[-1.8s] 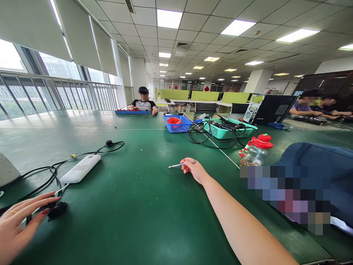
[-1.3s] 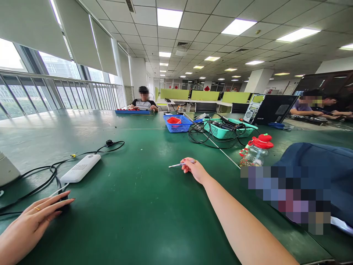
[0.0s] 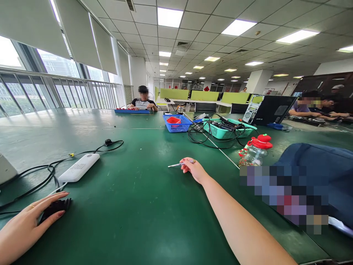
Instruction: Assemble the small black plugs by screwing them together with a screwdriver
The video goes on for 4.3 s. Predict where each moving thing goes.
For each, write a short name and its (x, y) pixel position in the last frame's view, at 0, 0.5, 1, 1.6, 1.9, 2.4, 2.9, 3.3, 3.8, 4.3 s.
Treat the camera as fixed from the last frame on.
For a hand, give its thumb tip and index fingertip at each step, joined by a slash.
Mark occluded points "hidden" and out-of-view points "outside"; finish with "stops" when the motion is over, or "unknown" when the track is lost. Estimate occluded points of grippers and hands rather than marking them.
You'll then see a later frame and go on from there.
small screwdriver with clear handle: (181, 164) (183, 161) (186, 159) (178, 161) (176, 168) (174, 168) (172, 169) (173, 170) (174, 173) (174, 173)
black plug housing: hidden (97, 198) (161, 168) (159, 163) stops
right hand: (182, 159)/(180, 163) (185, 155)/(183, 160) (188, 150)/(187, 158) (176, 158)/(177, 164) (171, 166)/(172, 171) (170, 168)/(170, 171) (168, 170)/(168, 173) stops

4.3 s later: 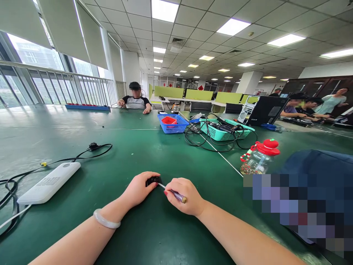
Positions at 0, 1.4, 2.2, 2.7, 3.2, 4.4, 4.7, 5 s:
small screwdriver with clear handle: (173, 193) (170, 200) (170, 199) (172, 198) (176, 186) (173, 194) stops
right hand: (167, 192)/(166, 195) (162, 198)/(164, 200) (162, 198)/(165, 200) (164, 198)/(166, 201) (169, 182)/(170, 190) (166, 194)/(168, 199) stops

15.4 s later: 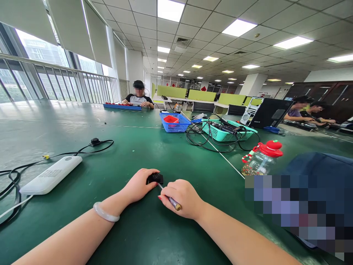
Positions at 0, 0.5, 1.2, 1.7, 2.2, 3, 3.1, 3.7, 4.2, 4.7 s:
small screwdriver with clear handle: (169, 198) (169, 198) (170, 198) (170, 198) (169, 199) (169, 198) (169, 198) (169, 201) (167, 195) (168, 191)
right hand: (162, 195)/(166, 199) (162, 194)/(166, 199) (163, 194)/(167, 199) (162, 194)/(167, 198) (160, 195)/(166, 199) (160, 195)/(165, 198) (160, 194)/(165, 198) (160, 200)/(164, 202) (163, 194)/(158, 193) (164, 189)/(159, 189)

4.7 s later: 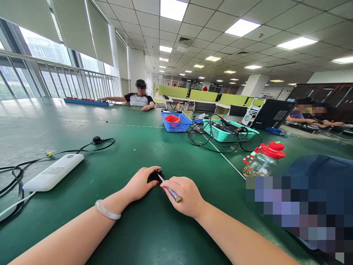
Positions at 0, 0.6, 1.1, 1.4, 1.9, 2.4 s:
small screwdriver with clear handle: (170, 190) (176, 177) (175, 182) (172, 183) stops
small black plug insert with metal pins: (159, 172) (166, 168) (169, 167) stops
right hand: (166, 188)/(161, 188) (172, 177)/(169, 176) (172, 183)/(173, 183) (169, 184)/(170, 185) (167, 183)/(168, 182) (168, 182)/(168, 181)

